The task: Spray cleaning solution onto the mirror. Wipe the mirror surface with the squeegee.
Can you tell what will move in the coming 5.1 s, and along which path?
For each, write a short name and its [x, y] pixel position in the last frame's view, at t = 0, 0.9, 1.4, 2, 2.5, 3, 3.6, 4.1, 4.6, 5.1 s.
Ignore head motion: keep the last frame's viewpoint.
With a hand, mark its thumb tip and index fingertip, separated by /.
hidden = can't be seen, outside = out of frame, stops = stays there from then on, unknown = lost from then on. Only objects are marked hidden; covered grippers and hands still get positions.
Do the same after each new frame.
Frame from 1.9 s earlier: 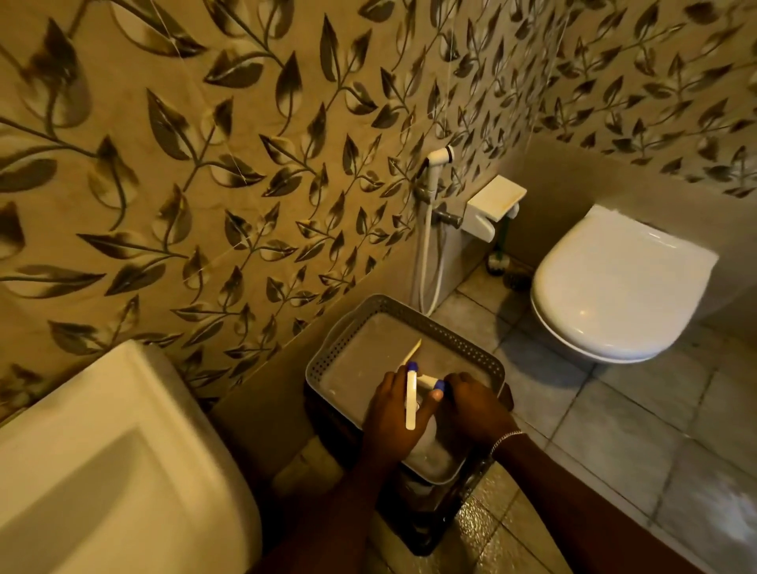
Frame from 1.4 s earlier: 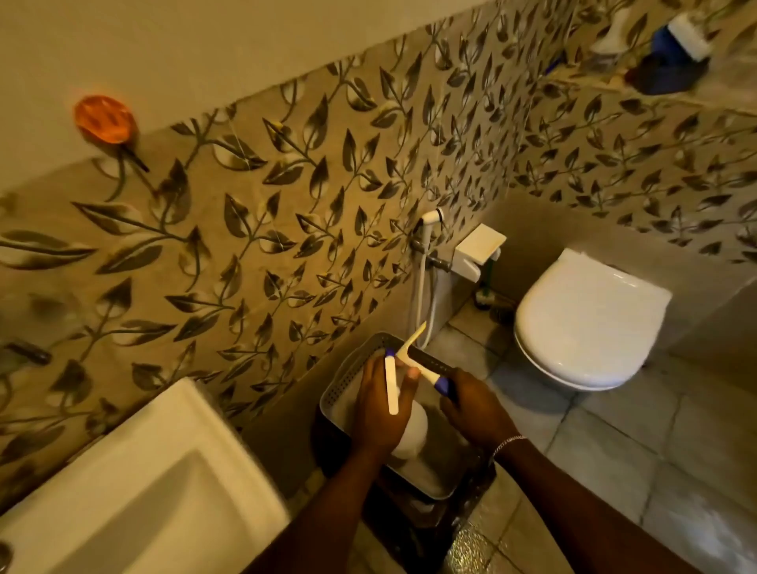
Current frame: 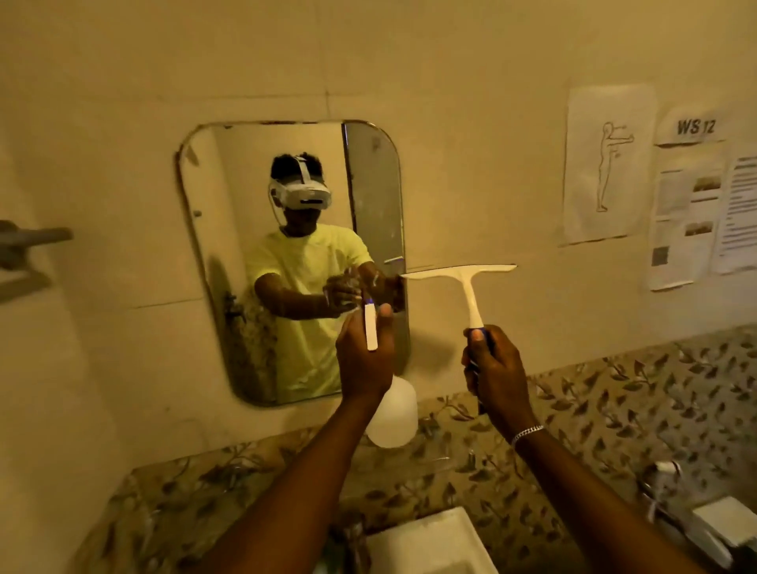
white spray bottle with blue nozzle: [387, 391] [301, 453] [283, 486] [217, 474] [213, 464] [208, 464] [317, 372] [369, 420] [354, 476] [315, 463]
white squeegee with blue handle: [471, 302] [393, 251] [321, 229] [235, 151] [255, 279] [293, 423] [394, 425] [458, 426] [418, 330] [305, 149]
left hand: [382, 305]/[381, 318] [298, 357]/[302, 382] [286, 395]/[289, 408] [225, 381]/[231, 398] [215, 378]/[221, 389] [218, 374]/[218, 381] [320, 288]/[320, 293] [370, 337]/[371, 356] [357, 392]/[357, 412] [314, 382]/[314, 395]
right hand: [474, 332]/[463, 341] [396, 284]/[387, 298] [328, 263]/[319, 271] [235, 166]/[240, 175] [254, 312]/[247, 318] [290, 458]/[293, 456] [405, 431]/[384, 449] [457, 454]/[454, 455] [416, 363]/[402, 371] [307, 168]/[303, 183]

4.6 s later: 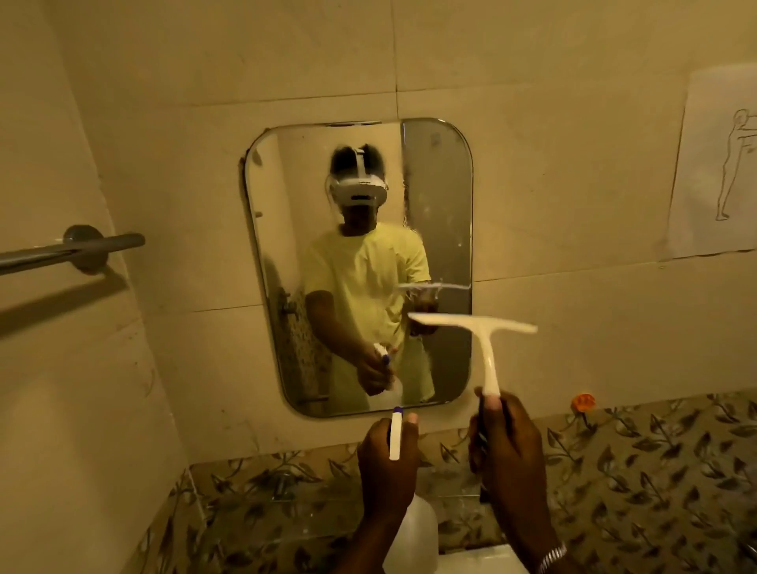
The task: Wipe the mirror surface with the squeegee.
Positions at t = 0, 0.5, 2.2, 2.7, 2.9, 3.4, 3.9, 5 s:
white spray bottle with blue nozzle: [407, 511] [366, 492] [471, 403] [475, 524] [450, 509] [427, 494] [398, 471] [355, 435]
white squeegee with blue handle: [488, 359] [371, 152] hidden [570, 479] [545, 366] [454, 147] [450, 214] [467, 243]
left hand: [412, 416]/[412, 438] [367, 402]/[366, 417] [477, 311]/[474, 331] [480, 453]/[477, 459] [462, 456]/[456, 460] [430, 419]/[427, 438] [406, 389]/[404, 397] [360, 340]/[359, 356]
right hand: [486, 397]/[468, 403] [373, 174]/[367, 189] unknown

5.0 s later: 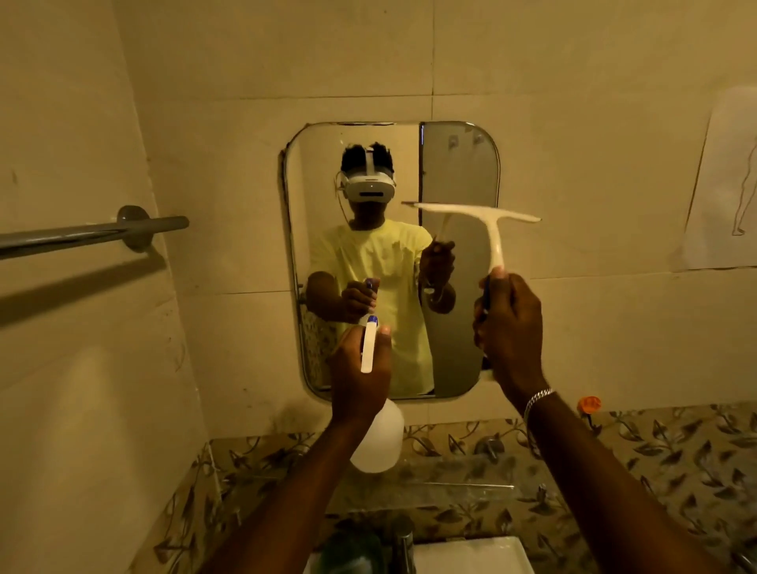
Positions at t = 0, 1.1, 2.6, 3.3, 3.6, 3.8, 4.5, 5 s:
white spray bottle with blue nozzle: [376, 417] [354, 420] [313, 414] [307, 414] [292, 416] [282, 419] [308, 413] [325, 401]
white squeegee with blue handle: [494, 243] [431, 184] [374, 335] [373, 168] [320, 248] [330, 366] [309, 196] [447, 198]
left hand: [385, 328]/[382, 343] [359, 334]/[362, 341] [314, 329]/[318, 335] [311, 325]/[314, 330] [293, 331]/[297, 339] [286, 334]/[287, 340] [308, 330]/[309, 334] [328, 320]/[327, 326]
right hand: [500, 269]/[480, 291] [433, 201]/[423, 219] [374, 365]/[362, 374] [374, 193]/[368, 201] [322, 274]/[318, 283] [330, 403]/[325, 411] [325, 201]/[343, 218] [459, 218]/[449, 243]

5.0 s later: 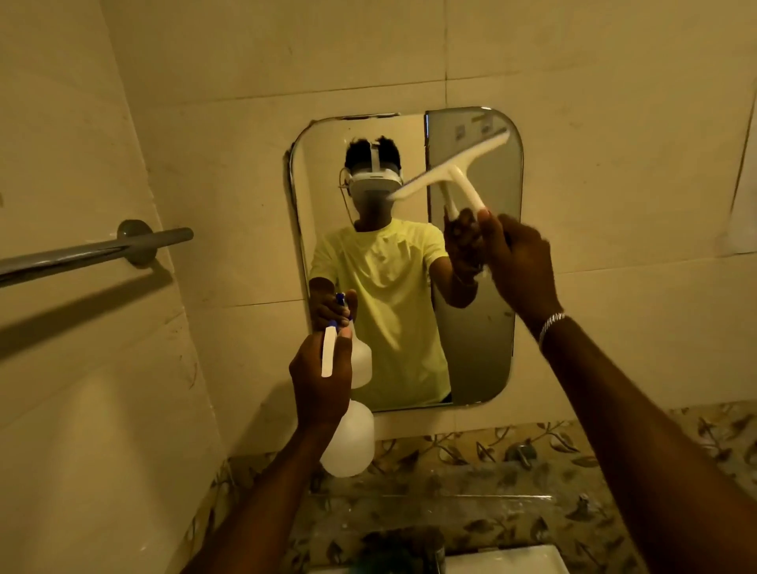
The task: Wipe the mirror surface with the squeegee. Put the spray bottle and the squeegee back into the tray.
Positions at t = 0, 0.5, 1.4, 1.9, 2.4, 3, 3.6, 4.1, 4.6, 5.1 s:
white spray bottle with blue nozzle: [347, 418] [344, 437] [325, 446] [322, 457] [310, 444] [310, 467] [474, 485] outside outside outside
white squeegee with blue handle: [468, 192] [494, 459] [413, 332] [422, 364] [345, 181] [419, 479] [562, 482] outside outside outside
left hand: [344, 330]/[344, 336] [338, 347]/[339, 351] [319, 356]/[320, 364] [319, 364]/[319, 372] [302, 352]/[304, 360] [306, 371]/[306, 380] [492, 394]/[479, 406] [724, 569]/[661, 505] outside outside
right hand: [483, 213]/[473, 241] [503, 481]/[482, 507] [414, 364]/[400, 375] [426, 397]/[408, 416] [348, 205]/[345, 219] [423, 503]/[406, 521] [560, 517]/[564, 521] outside outside outside

